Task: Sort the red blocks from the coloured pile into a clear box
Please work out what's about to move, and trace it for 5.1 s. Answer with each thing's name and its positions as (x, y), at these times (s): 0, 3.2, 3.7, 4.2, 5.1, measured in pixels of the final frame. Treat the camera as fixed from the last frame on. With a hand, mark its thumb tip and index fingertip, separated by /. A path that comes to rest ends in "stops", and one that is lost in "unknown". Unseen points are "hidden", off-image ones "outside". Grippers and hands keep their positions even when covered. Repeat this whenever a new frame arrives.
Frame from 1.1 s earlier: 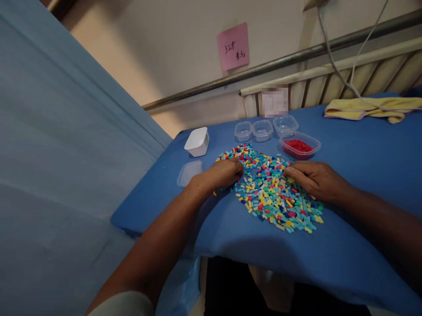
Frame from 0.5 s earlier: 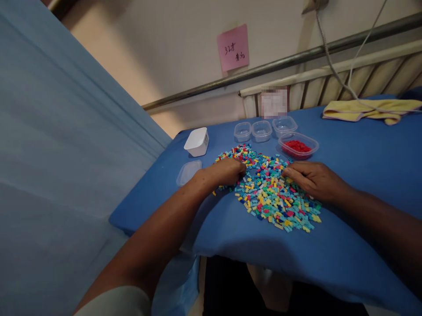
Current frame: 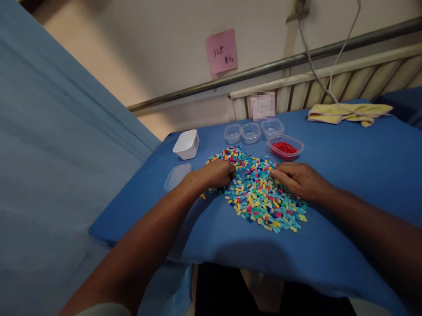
left hand: (225, 179)/(232, 181) (205, 187)/(210, 186) (210, 182)/(212, 185) (216, 178)/(219, 182) (227, 171)/(225, 168)

